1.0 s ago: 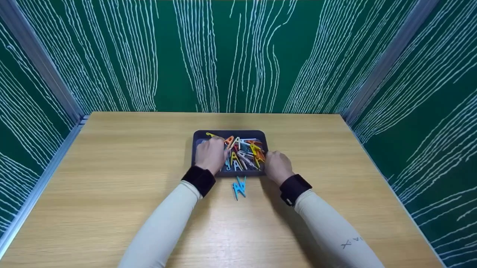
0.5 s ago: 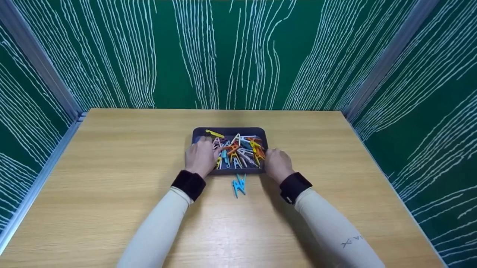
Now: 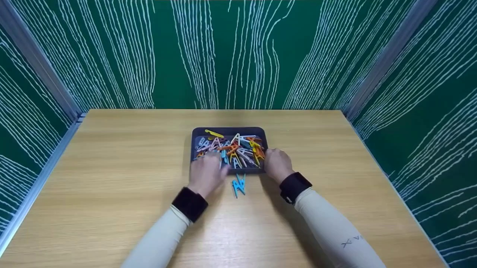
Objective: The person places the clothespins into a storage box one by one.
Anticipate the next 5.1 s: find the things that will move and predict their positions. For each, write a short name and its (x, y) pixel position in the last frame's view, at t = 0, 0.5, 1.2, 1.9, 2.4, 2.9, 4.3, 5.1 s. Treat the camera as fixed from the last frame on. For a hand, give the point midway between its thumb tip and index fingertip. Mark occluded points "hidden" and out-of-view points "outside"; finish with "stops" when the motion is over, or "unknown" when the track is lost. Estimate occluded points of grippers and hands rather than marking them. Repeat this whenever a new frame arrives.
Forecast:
blue clothespin: (236, 188) hidden hidden (234, 167) (235, 150) (229, 167) stops
left hand: (235, 163) (248, 192) (245, 192) (238, 171) (238, 152) (231, 155) (202, 155) (202, 155)
right hand: (278, 158) (278, 158) (279, 157) (279, 157) (279, 158) (278, 158) (279, 158) (256, 177)

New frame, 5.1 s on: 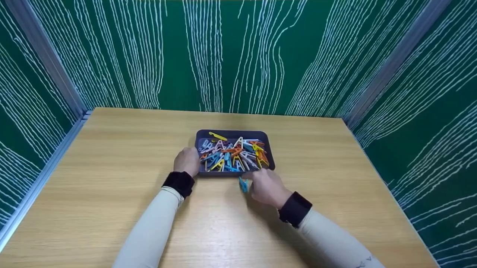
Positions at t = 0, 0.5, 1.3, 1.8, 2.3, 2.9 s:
blue clothespin: (244, 185) (247, 189) (250, 190) (252, 175) (252, 150) (249, 150)
right hand: (258, 180) (263, 185) (268, 190) (268, 179) (267, 155) (265, 150)

